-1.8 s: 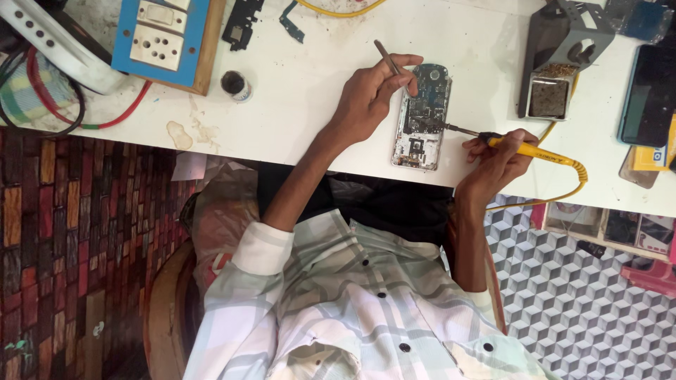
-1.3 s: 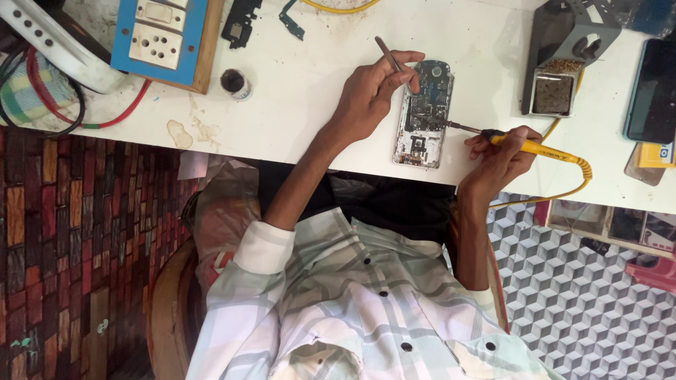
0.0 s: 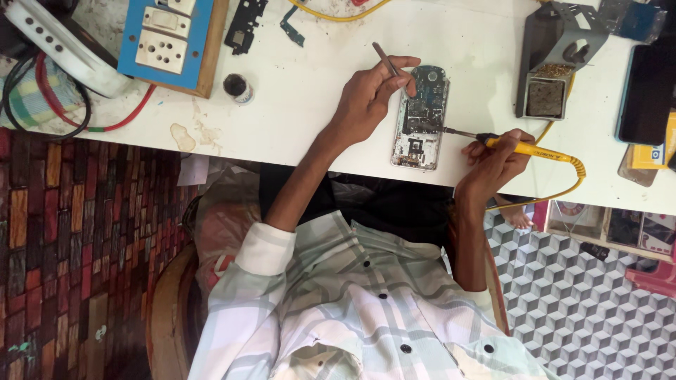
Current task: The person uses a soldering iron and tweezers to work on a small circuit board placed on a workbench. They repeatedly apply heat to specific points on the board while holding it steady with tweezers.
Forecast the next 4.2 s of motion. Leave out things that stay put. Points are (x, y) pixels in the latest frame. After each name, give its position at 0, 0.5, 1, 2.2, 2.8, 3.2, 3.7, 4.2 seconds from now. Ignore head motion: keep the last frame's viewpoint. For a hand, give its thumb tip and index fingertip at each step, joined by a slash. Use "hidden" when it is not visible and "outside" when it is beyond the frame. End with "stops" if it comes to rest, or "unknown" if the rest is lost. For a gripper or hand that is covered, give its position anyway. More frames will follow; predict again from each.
yellow soldering iron: (504, 145) (506, 142) (505, 144) (534, 151) (544, 151) (529, 137) (517, 126) (517, 129)
metal tweezers: (390, 65) (392, 65) (391, 63) (411, 25) (410, 49) (346, 68) (341, 83) (358, 62)
opened phone with circuit board: (419, 117) (419, 117) (419, 117) (419, 117) (420, 118) (395, 96) (397, 90) (402, 86)
left hand: (403, 75)/(416, 68) (408, 73)/(421, 63) (406, 71)/(418, 61) (429, 48)/(428, 40) (405, 109)/(409, 41) (384, 106)/(335, 95) (364, 118)/(324, 76) (377, 97)/(342, 76)
right hand: (521, 132)/(503, 139) (521, 130)/(505, 135) (519, 130)/(508, 133) (553, 155)/(538, 138) (570, 148)/(534, 150) (547, 128)/(526, 133) (531, 113)/(517, 120) (529, 116)/(517, 123)

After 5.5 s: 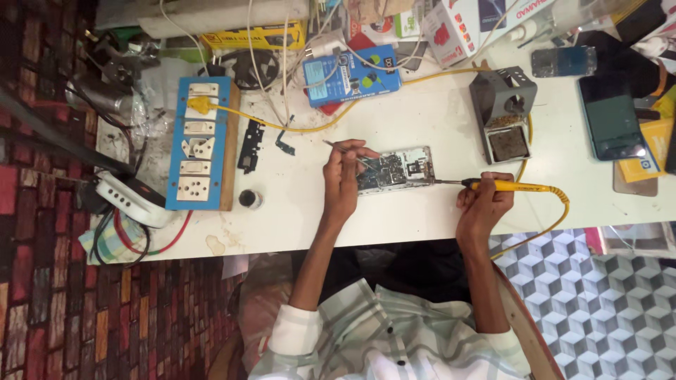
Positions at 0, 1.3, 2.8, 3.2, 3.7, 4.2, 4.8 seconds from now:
metal tweezers: (346, 154) (360, 164) (353, 158) (338, 159) (363, 161) (373, 173) (370, 168)
left hand: (352, 150)/(364, 145) (364, 161)/(374, 159) (351, 151)/(363, 146) (345, 152)/(355, 160) (386, 185)/(358, 162) (383, 192)/(377, 165) (371, 188)/(372, 160)

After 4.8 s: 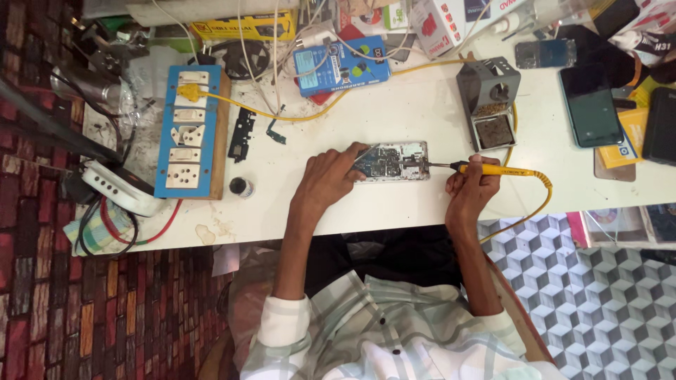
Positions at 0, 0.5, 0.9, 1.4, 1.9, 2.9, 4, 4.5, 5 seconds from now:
yellow soldering iron: (475, 168) (474, 169) (473, 168) (482, 173) (486, 173) (500, 180) (491, 181) (488, 176) (500, 178)
metal tweezers: (360, 156) (363, 147) (350, 153) (337, 177) (347, 172) (388, 118) (317, 176) (332, 167) (365, 119)
opened phone with circuit board: (390, 161) (388, 163) (384, 164) (381, 163) (390, 166) (392, 163) (361, 187) (386, 180) (386, 180)
left hand: (361, 176)/(363, 148) (363, 187)/(357, 159) (361, 180)/(343, 144) (361, 186)/(330, 177) (361, 180)/(356, 183) (394, 143)/(385, 134) (323, 188)/(309, 193) (337, 175)/(326, 176) (368, 119)/(380, 127)
right hand: (478, 156)/(473, 163) (479, 157)/(475, 166) (477, 156)/(473, 166) (488, 160)/(481, 171) (493, 161)/(485, 173) (507, 169)/(499, 174) (499, 169)/(489, 179) (495, 165)/(484, 170) (508, 166)/(497, 175)

